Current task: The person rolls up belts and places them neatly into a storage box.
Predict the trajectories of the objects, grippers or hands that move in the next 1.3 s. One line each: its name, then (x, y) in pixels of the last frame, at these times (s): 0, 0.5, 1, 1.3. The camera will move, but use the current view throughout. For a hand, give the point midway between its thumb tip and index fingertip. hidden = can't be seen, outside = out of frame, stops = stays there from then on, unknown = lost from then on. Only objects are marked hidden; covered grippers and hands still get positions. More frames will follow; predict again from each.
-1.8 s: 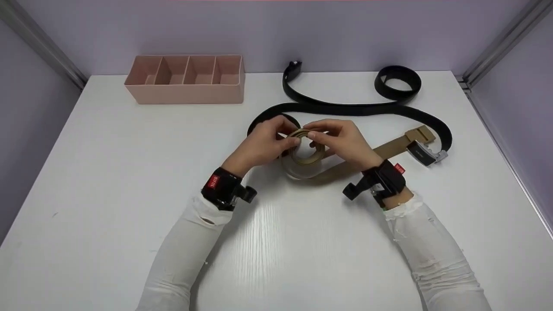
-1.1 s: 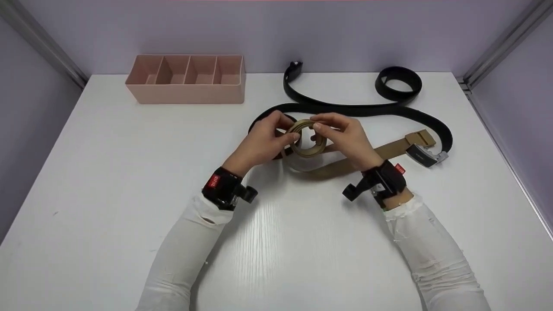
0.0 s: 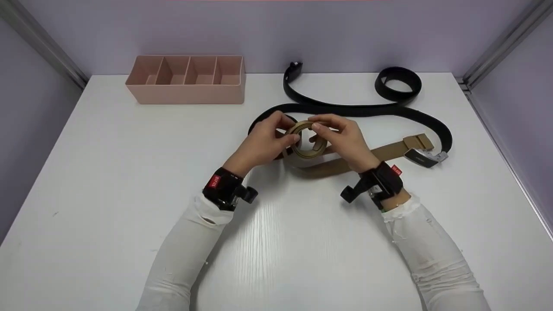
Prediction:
right hand: (311, 122) (305, 133) (309, 126) (310, 124)

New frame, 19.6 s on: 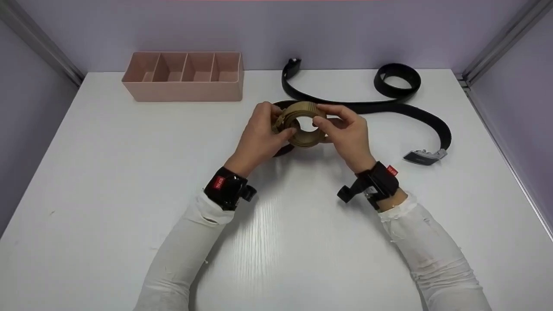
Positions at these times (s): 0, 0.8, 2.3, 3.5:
tan canvas belt: (303, 124) (295, 139) (300, 134) (163, 46)
left hand: (287, 122) (289, 122) (295, 124) (153, 38)

